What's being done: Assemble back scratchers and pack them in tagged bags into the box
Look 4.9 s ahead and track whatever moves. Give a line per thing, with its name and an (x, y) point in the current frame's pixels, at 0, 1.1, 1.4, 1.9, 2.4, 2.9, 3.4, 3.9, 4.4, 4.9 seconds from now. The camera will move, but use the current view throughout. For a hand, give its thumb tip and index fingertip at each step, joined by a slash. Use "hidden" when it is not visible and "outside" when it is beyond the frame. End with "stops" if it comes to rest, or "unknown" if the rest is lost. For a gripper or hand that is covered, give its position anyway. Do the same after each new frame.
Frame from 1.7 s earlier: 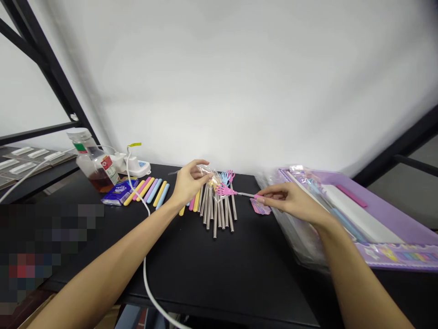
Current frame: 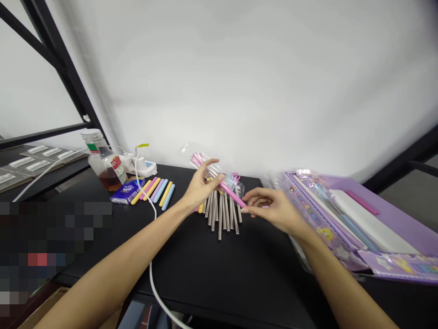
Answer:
pink back scratcher with handle: (219, 181) (221, 179) (226, 180) (226, 205) (229, 236) (234, 240) (234, 247) (231, 254) (228, 257) (228, 256)
clear plastic bag: (213, 174) (219, 173) (223, 174) (230, 207) (235, 246) (239, 249) (239, 253) (235, 258) stops
pink paper tag: (267, 210) (267, 210) (267, 210) (267, 210) (267, 210) (266, 207) (266, 197) (248, 184) (252, 185) (248, 187)
left hand: (225, 176)/(219, 161) (245, 198)/(234, 186) (242, 193)/(241, 188) (219, 173)/(208, 166) (238, 193)/(229, 183) (240, 197)/(229, 185) (240, 203)/(234, 169) (245, 211)/(242, 171) (247, 214)/(243, 186) (247, 212)/(241, 187)
right hand: (241, 211)/(243, 203) (241, 204)/(248, 204) (237, 208)/(247, 205) (241, 232)/(254, 233) (263, 206)/(270, 203) (266, 208)/(268, 203) (265, 202)/(266, 193) (254, 189)/(252, 188) (257, 185)/(254, 183) (254, 190)/(247, 185)

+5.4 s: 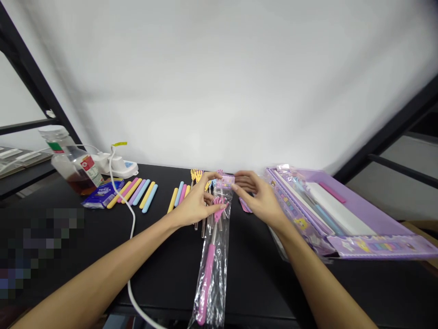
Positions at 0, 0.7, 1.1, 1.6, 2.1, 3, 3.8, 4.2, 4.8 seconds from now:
pink back scratcher with handle: (211, 250) (210, 255) (213, 248) (218, 241) (236, 212) (320, 207) (310, 202) stops
clear plastic bag: (215, 254) (213, 258) (216, 252) (222, 248) (239, 217) (320, 207) (310, 202) stops
pink paper tag: (227, 182) (227, 188) (224, 186) (217, 178) (213, 162) (302, 176) hidden hidden hidden
pink claw on telescopic metal rod: (222, 191) (222, 191) (222, 191) (222, 191) (222, 191) (222, 191) (222, 191) (231, 194) (233, 181)
pink handle grip: (183, 194) (183, 194) (183, 194) (183, 194) (183, 194) (183, 194) (183, 194) (183, 194) (185, 185)
left hand: (227, 205)/(222, 180) (228, 209)/(226, 178) (227, 204)/(219, 167) (222, 193)/(211, 164) (215, 170)/(202, 150) (316, 208)/(312, 202) (195, 185)/(197, 186) (182, 186)/(184, 188) (184, 185)/(188, 176)
right hand: (232, 186)/(232, 175) (234, 182)/(232, 182) (232, 184)/(229, 183) (228, 186)/(237, 186) (226, 200)/(232, 196) (311, 194)/(307, 191) (223, 197)/(224, 192) (228, 201)/(232, 190) (229, 192)/(233, 170)

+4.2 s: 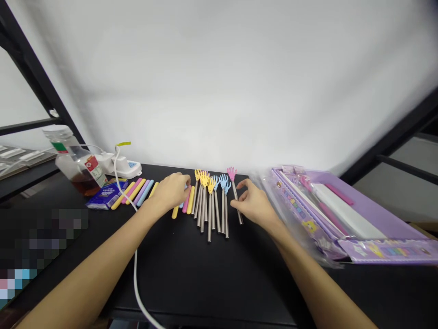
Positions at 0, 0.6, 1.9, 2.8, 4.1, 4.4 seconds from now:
pink claw on telescopic metal rod: (236, 195) (239, 181) (262, 188) (236, 187) (250, 174) (234, 174)
pink handle grip: (186, 200) (190, 185) (214, 190) (207, 189) hidden (153, 175)
left hand: (187, 187)/(188, 188) (188, 186)/(192, 177) (223, 193)/(221, 190) (217, 190)/(213, 192) (197, 176)/(194, 181) (205, 176)/(209, 174)
right hand: (234, 202)/(237, 191) (236, 193)/(239, 171) (243, 173)/(240, 180) (238, 182)/(239, 187) (277, 162)/(277, 172) (279, 160)/(277, 173)

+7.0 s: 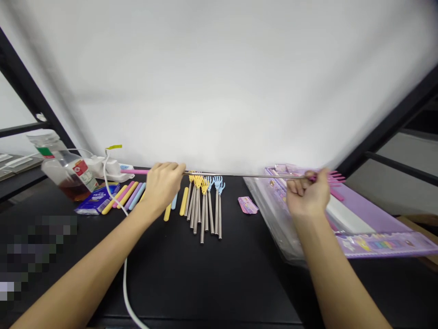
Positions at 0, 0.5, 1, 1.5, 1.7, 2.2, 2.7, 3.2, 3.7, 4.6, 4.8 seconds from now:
pink claw on telescopic metal rod: (240, 175) (240, 177) (229, 182) (227, 179) (238, 177) (213, 189) (235, 186) (231, 188) (227, 160) (223, 163) (232, 165)
pink handle grip: (138, 172) (123, 181) (131, 194) (149, 180) (162, 177) (175, 184) (208, 188) (208, 191) (209, 186) (213, 195) (216, 198)
clear plastic bag: hidden hidden hidden hidden hidden hidden hidden (275, 215) (268, 209) (229, 190) (214, 186)
left hand: (182, 172)/(183, 178) (198, 177)/(200, 182) (212, 184)/(210, 182) (204, 180)/(201, 182) (197, 179)/(193, 178) (201, 186)/(203, 189) (205, 190)/(209, 186) (205, 193)/(206, 192) (220, 188)/(221, 195) (221, 186)/(230, 181) (228, 191)/(237, 187)
right hand: (323, 168)/(305, 178) (332, 161)/(307, 173) (303, 160)/(279, 177) (275, 163)/(255, 176) (283, 164)/(278, 172) (224, 182)/(229, 200) (266, 165)/(260, 174) (275, 196)/(269, 188) (254, 183)/(255, 179) (211, 207)/(207, 198) (208, 210)/(205, 201)

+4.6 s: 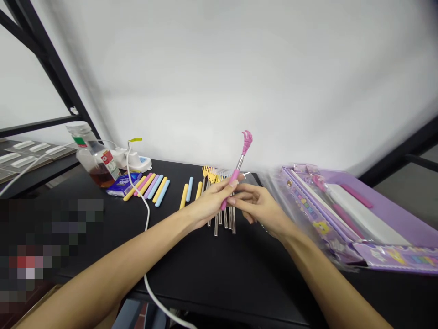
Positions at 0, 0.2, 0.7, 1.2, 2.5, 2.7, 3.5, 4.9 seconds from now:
pink claw on telescopic metal rod: (242, 158) (251, 160) (257, 157) (245, 174) (247, 186) (231, 186) (205, 162) (216, 165)
pink handle grip: (229, 190) (233, 192) (254, 189) (271, 193) (274, 194) (253, 198) (230, 188) (236, 196)
clear plastic bag: (246, 186) (231, 181) (225, 192) (208, 189) (222, 178) (214, 177) (211, 170) (222, 177)
left hand: (239, 181)/(247, 177) (247, 186)/(255, 183) (224, 174)/(220, 161) (215, 171)/(220, 166) (229, 181)/(218, 162) (238, 187)/(228, 167) (239, 188)/(239, 179) (245, 213)/(241, 186)
right hand: (228, 201)/(223, 192) (225, 204)/(221, 195) (249, 187)/(240, 182) (263, 187)/(258, 193) (264, 194)/(261, 195) (247, 199)/(247, 198) (239, 203)/(257, 194) (242, 204)/(243, 199)

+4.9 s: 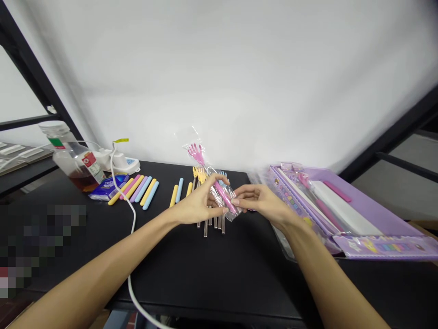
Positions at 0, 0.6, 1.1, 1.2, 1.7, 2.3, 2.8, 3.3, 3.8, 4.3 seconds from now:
pink claw on telescopic metal rod: (204, 165) (212, 166) (218, 211) (218, 211) (222, 221) (223, 224) (226, 236) stops
pink handle grip: (224, 196) (225, 200) (225, 256) (218, 258) (224, 275) (226, 277) (224, 290) (224, 292) (224, 291) (221, 288)
clear plastic bag: (211, 177) (217, 177) (227, 238) (223, 247) (228, 250) (229, 251) (228, 259) (228, 260) (228, 258) (226, 256)
pink paper tag: (252, 201) (252, 201) (252, 201) (252, 201) (251, 199) (255, 185) (243, 182) (247, 186) (245, 189) (243, 186)
left hand: (232, 212)/(229, 186) (232, 212)/(230, 181) (219, 184)/(208, 174) (223, 190)/(210, 180) (226, 199)/(223, 170) (227, 200)/(229, 174) (233, 211)/(230, 169) (235, 211)/(231, 172) (234, 210)/(229, 171) (234, 206)/(227, 168)
right hand: (230, 204)/(231, 199) (233, 212)/(236, 207) (239, 215)/(242, 217) (249, 188)/(253, 194) (249, 206)/(252, 199) (251, 186)/(253, 182) (245, 181)/(243, 179) (242, 183)/(239, 182) (239, 190)/(231, 183) (237, 191)/(236, 182)

